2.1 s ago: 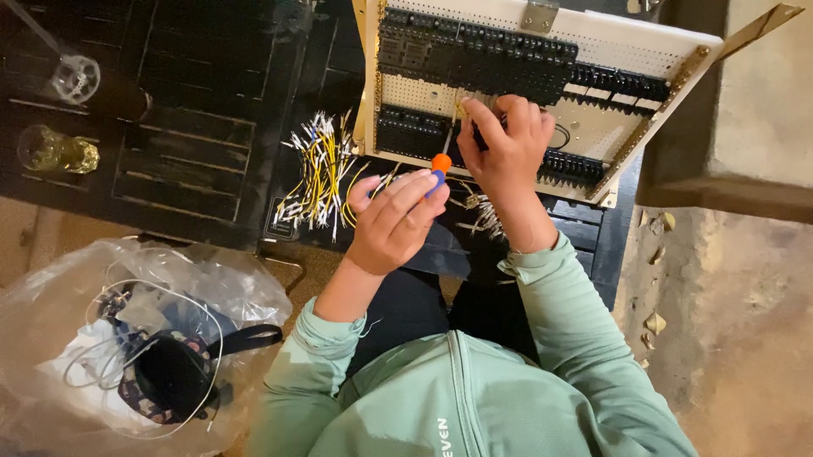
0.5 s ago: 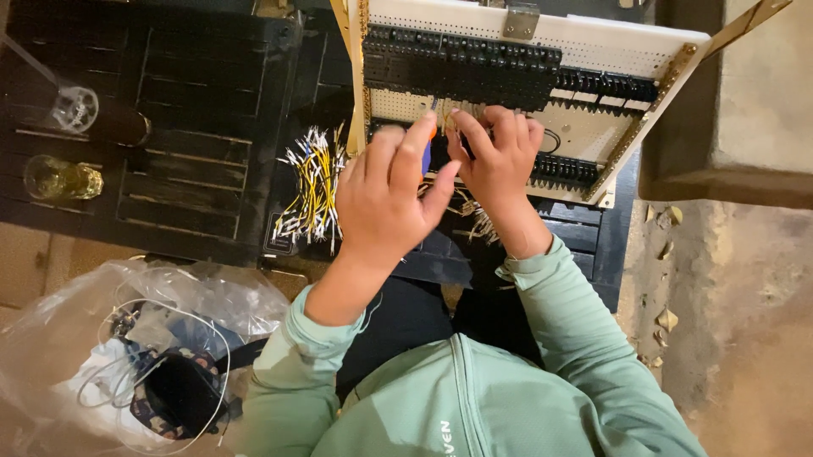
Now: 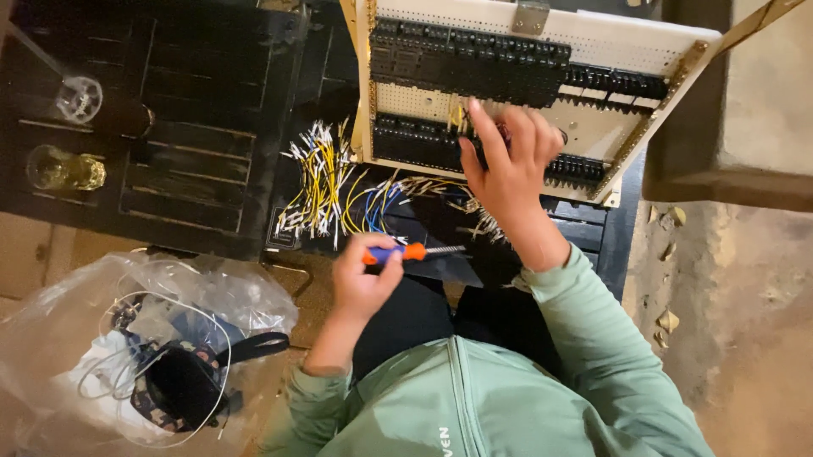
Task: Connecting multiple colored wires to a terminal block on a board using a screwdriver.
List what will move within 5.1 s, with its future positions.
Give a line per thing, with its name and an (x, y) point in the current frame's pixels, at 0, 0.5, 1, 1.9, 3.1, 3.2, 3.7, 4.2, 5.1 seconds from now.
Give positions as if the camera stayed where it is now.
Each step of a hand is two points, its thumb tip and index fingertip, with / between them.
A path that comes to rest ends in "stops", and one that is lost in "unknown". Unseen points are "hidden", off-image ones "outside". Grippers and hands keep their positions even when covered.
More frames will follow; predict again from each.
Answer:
orange and blue screwdriver: (413, 253) (440, 240) (439, 241) (439, 241) (439, 241) (439, 241) (439, 241) (439, 241) (364, 196)
short black wire with white ends: hidden hidden hidden (380, 146) (450, 147) (449, 146) (447, 140) (442, 116) (438, 117)
left hand: (398, 253)/(392, 248) (430, 244)/(431, 237) (403, 202)/(398, 204) (402, 134)/(399, 131) (436, 102)/(437, 118) (435, 101)/(437, 115) (438, 106)/(422, 107) (440, 105)/(431, 103) (352, 207)/(340, 186)
right hand: (465, 135)/(466, 110) (421, 199)/(417, 192) (428, 206)/(425, 198) (508, 126)/(508, 121) (555, 37)/(548, 2) (556, 35)/(547, 5) (540, 59)/(558, 28) (459, 144)/(463, 144) (450, 137)/(457, 139)

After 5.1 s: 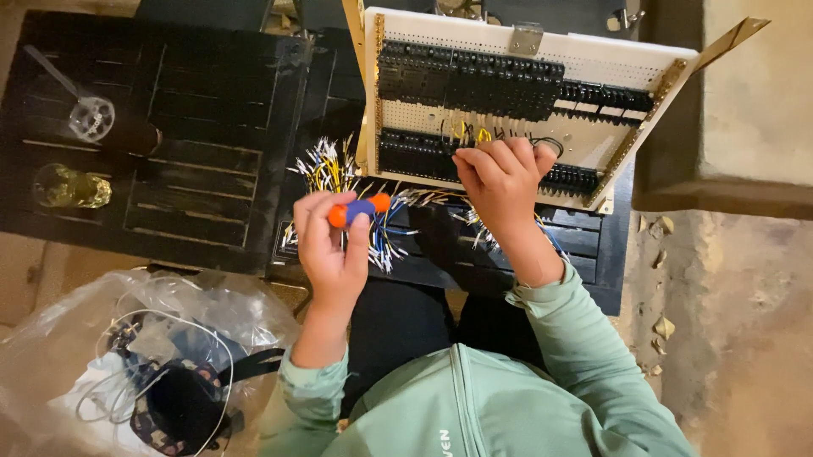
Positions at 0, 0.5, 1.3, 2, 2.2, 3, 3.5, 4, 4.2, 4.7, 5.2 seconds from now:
orange and blue screwdriver: (377, 204) (420, 133) (454, 129) (451, 134) (455, 130) (443, 130) (446, 129) (450, 137) (455, 131) (442, 124) (441, 128)
left hand: (365, 216)/(353, 196) (412, 155)/(397, 132) (458, 163)/(477, 143) (444, 165)/(464, 158) (441, 173)/(466, 150) (440, 156)/(456, 141) (436, 159)/(457, 146) (439, 164)/(469, 150) (466, 166)/(478, 148) (435, 149)/(461, 117) (465, 143)/(463, 107)

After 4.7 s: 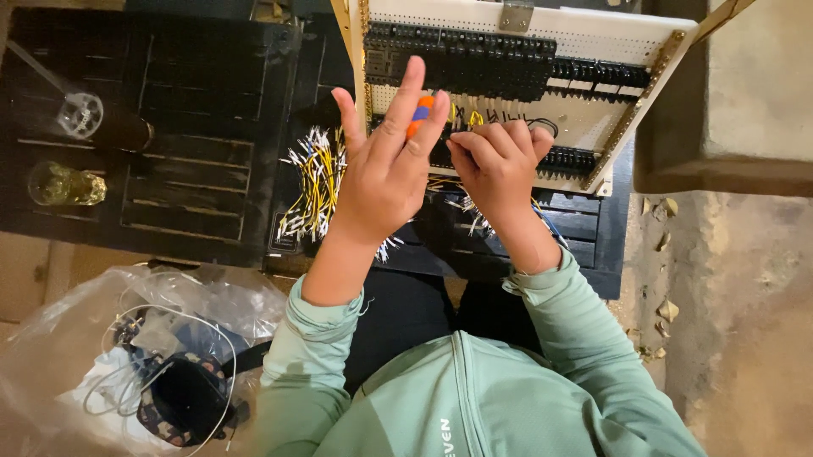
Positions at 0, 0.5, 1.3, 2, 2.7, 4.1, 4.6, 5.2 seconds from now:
orange and blue screwdriver: (424, 107) (423, 110) (441, 114) (414, 212) stops
short black wire with white ends: hidden hidden (451, 118) (435, 112) stops
left hand: (422, 134)/(446, 99) (451, 127)/(447, 89) (442, 142)/(431, 112) (405, 195)/(390, 180) (423, 111)/(433, 109) (436, 116)/(433, 108) stops
right hand: (452, 129)/(455, 142) (457, 129)/(462, 145) (455, 128)/(461, 136) (449, 125)/(446, 116) (447, 121)/(458, 77) (444, 106)/(441, 95) (445, 105)/(443, 100) (445, 109)/(443, 104)

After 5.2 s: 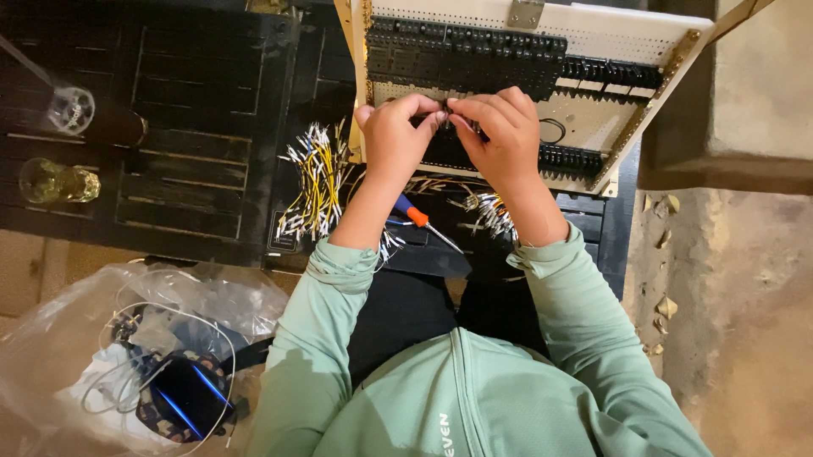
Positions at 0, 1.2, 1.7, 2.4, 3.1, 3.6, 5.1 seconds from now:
orange and blue screwdriver: (417, 217) (417, 217) (420, 219) (409, 175) (435, 176) stops
left hand: (443, 117)/(439, 107) (434, 126)/(436, 121) (410, 217)/(424, 203) (400, 192)/(391, 183) (438, 198)/(440, 190) (446, 199)/(462, 194) (455, 193)/(431, 151)
right hand: (452, 108)/(451, 103) (456, 114)/(449, 101) (456, 122)/(450, 96) (509, 39)/(519, 15) (513, 36)/outside (512, 37)/outside (453, 110)/(453, 106)

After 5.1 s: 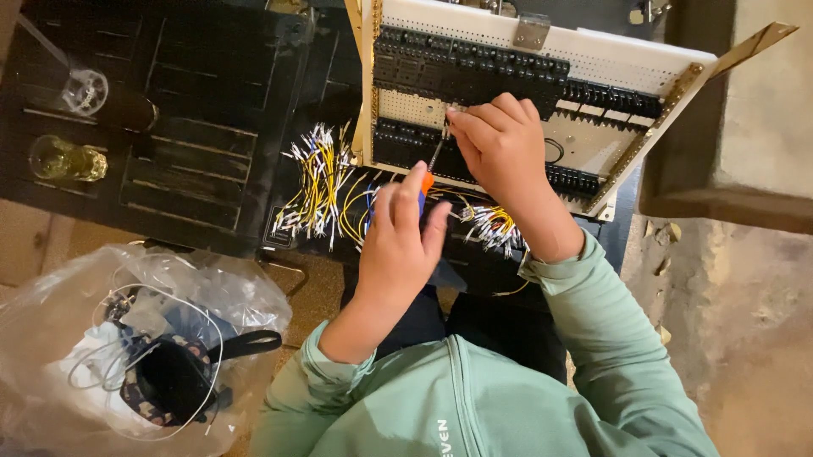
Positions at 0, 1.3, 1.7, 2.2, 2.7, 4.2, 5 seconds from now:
orange and blue screwdriver: (426, 183) (404, 141) (406, 132) (418, 127) (421, 128) (414, 177) (404, 179)
left hand: (443, 204)/(422, 162) (401, 169)/(393, 168) (405, 158)/(403, 157) (423, 151)/(406, 139) (414, 162)/(406, 123) (414, 211)/(410, 188) (401, 213)/(402, 200)
right hand: (451, 122)/(451, 118) (578, 231)/(576, 224) (580, 230)/(579, 225) (575, 230)/(573, 223) stops

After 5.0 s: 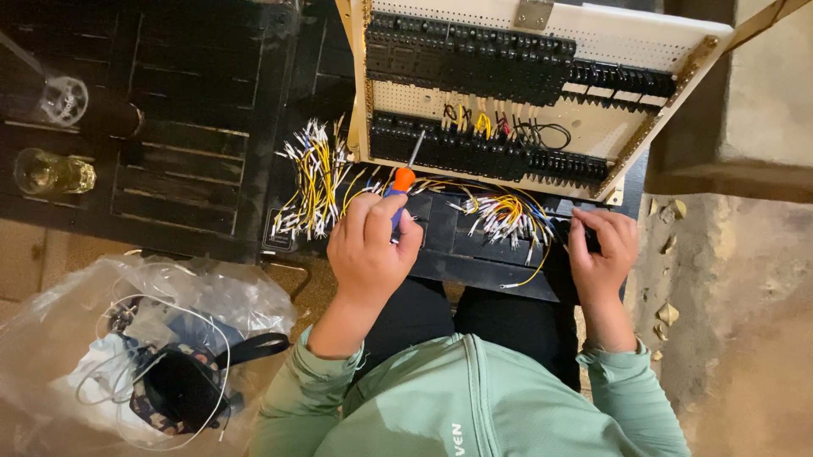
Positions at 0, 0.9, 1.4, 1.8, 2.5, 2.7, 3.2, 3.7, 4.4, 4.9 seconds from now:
orange and blue screwdriver: (403, 179) (409, 177) (399, 179) (401, 180) (404, 173) (404, 171) (396, 171) (389, 130) (401, 119) (388, 133)
left hand: (401, 213)/(402, 200) (410, 203)/(396, 177) (401, 204)/(392, 195) (407, 210)/(403, 197) (409, 197)/(390, 174) (406, 201)/(389, 168) (393, 195)/(380, 173) (389, 151)/(377, 143) (395, 149)/(389, 96) (385, 137)/(369, 119)

